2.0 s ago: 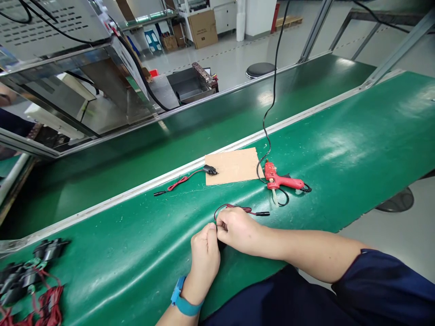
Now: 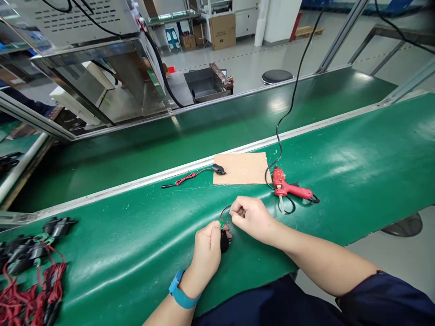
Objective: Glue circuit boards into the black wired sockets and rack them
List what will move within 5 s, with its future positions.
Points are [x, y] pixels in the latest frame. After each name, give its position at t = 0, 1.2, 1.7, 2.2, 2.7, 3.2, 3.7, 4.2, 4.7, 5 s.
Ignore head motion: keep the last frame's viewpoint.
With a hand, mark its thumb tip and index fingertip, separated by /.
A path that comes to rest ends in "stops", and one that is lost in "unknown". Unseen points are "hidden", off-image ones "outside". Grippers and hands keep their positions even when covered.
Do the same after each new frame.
red hot glue gun: [286, 187] [283, 184] [292, 188] [255, 223] [251, 225] [246, 228] [246, 233] [247, 233] [250, 230] [251, 229]
black wired socket with green circuit board: [224, 238] [224, 239] [215, 233] [217, 233] [218, 236] stops
left hand: [219, 222]/[228, 233] [235, 237]/[234, 240] [214, 214]/[226, 224] [215, 216]/[228, 226] [215, 216]/[228, 230] [216, 216]/[228, 232] [217, 216]/[228, 234] [218, 217]/[231, 235] stops
right hand: [235, 214]/[235, 217] [298, 195]/[288, 181] [297, 201]/[295, 191] [267, 235]/[260, 230] [263, 236]/[254, 230] [262, 239]/[250, 230] [264, 244]/[251, 235] [265, 242]/[253, 234] [265, 239]/[264, 243] [265, 238]/[268, 243]

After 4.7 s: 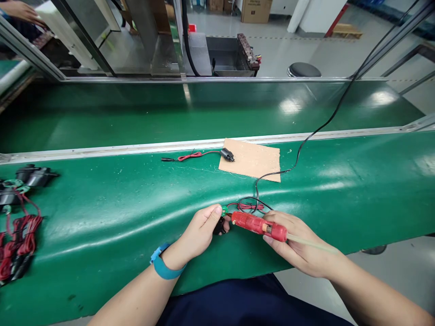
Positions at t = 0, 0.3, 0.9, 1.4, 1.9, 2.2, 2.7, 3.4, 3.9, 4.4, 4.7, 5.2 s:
red hot glue gun: [258, 225] [258, 224] [257, 224] [254, 232] [254, 228] [275, 188] [297, 174] stops
black wired socket with green circuit board: [220, 224] [220, 224] [220, 223] [224, 220] [221, 219] [220, 220] [222, 243] stops
left hand: [223, 207]/[231, 226] [223, 206]/[230, 226] [223, 207]/[230, 226] [225, 211]/[224, 228] [222, 207]/[226, 224] [222, 206]/[228, 221] [225, 230]/[232, 250] [230, 255]/[227, 243] [230, 254]/[233, 241] [224, 245]/[232, 244] stops
right hand: [268, 237]/[266, 240] [269, 236]/[271, 241] [269, 236]/[272, 242] [268, 243]/[262, 236] [267, 237]/[258, 222] [282, 196]/[279, 186] [240, 228]/[228, 222] [236, 238]/[235, 247] [237, 250]/[240, 255] [237, 254]/[238, 256] [238, 247]/[244, 253] [234, 249]/[241, 253]

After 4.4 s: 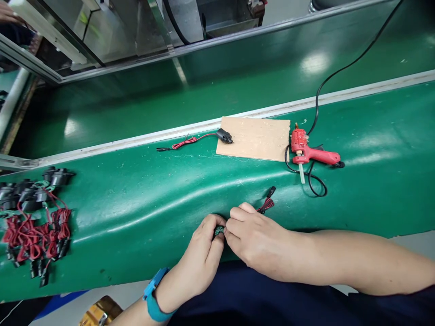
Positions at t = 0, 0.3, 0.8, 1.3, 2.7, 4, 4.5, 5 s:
black wired socket with green circuit board: [220, 232] [218, 232] [221, 233] [220, 234] [207, 233] hidden hidden outside
left hand: [221, 233]/[230, 231] [221, 232]/[227, 233] [220, 233]/[226, 234] [220, 232]/[213, 201] [208, 228]/[214, 220] outside unknown
right hand: [233, 242]/[235, 244] [235, 235]/[241, 241] [230, 237]/[237, 241] [221, 230]/[221, 229] [240, 194]/[239, 198] outside [127, 321]/[120, 325] [131, 320]/[125, 322]

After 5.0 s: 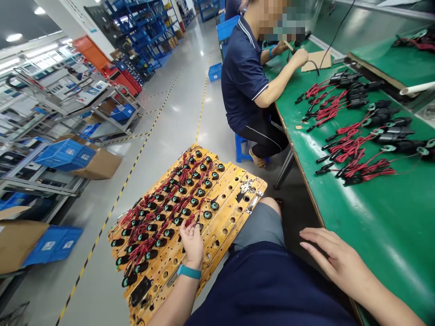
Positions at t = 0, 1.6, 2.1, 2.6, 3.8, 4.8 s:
black wired socket with green circuit board: [192, 227] [197, 229] [228, 220] hidden hidden hidden
left hand: [196, 225]/[186, 221] [204, 226]/[195, 231] unknown
right hand: [305, 248]/[300, 238] [302, 250]/[297, 240] [311, 245]/[302, 242] outside/[420, 306] outside unknown

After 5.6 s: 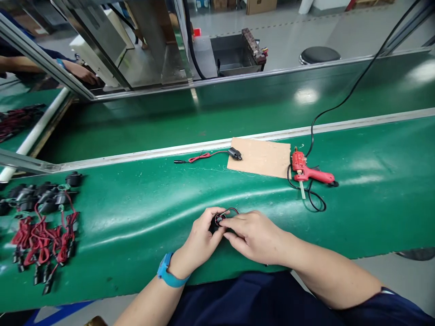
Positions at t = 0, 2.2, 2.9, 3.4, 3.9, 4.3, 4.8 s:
red hot glue gun: [307, 171] [300, 167] [300, 189] [271, 221] [269, 227] [268, 227] [272, 229]
black wired socket with green circuit board: [217, 223] hidden [233, 205] [233, 210] [234, 212] stops
right hand: [228, 235]/[219, 232] [312, 179]/[303, 163] [305, 199]/[297, 184] [282, 224]/[267, 210] [280, 229]/[264, 216] [281, 229]/[263, 218] [285, 231]/[267, 219]

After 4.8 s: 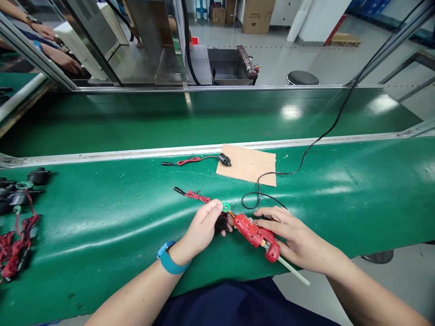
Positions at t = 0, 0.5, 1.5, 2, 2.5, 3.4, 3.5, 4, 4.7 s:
red hot glue gun: [256, 235] [258, 237] [292, 182] [296, 187] stops
black wired socket with green circuit board: [222, 220] [225, 218] [218, 231] [206, 263] [207, 256] stops
left hand: [227, 204]/[228, 217] [226, 211]/[224, 224] [222, 217]/[225, 232] [208, 250]/[215, 267] [203, 259]/[211, 241] [208, 264]/[211, 247] [208, 266]/[213, 246] [205, 258]/[203, 238] [214, 259]/[214, 263]
right hand: [268, 237]/[252, 225] [273, 240]/[254, 227] [298, 187]/[292, 179] [217, 258]/[215, 258] [225, 260]/[215, 254] [222, 267]/[224, 273] [222, 269]/[223, 274] [210, 274]/[205, 256] [206, 272]/[210, 261]

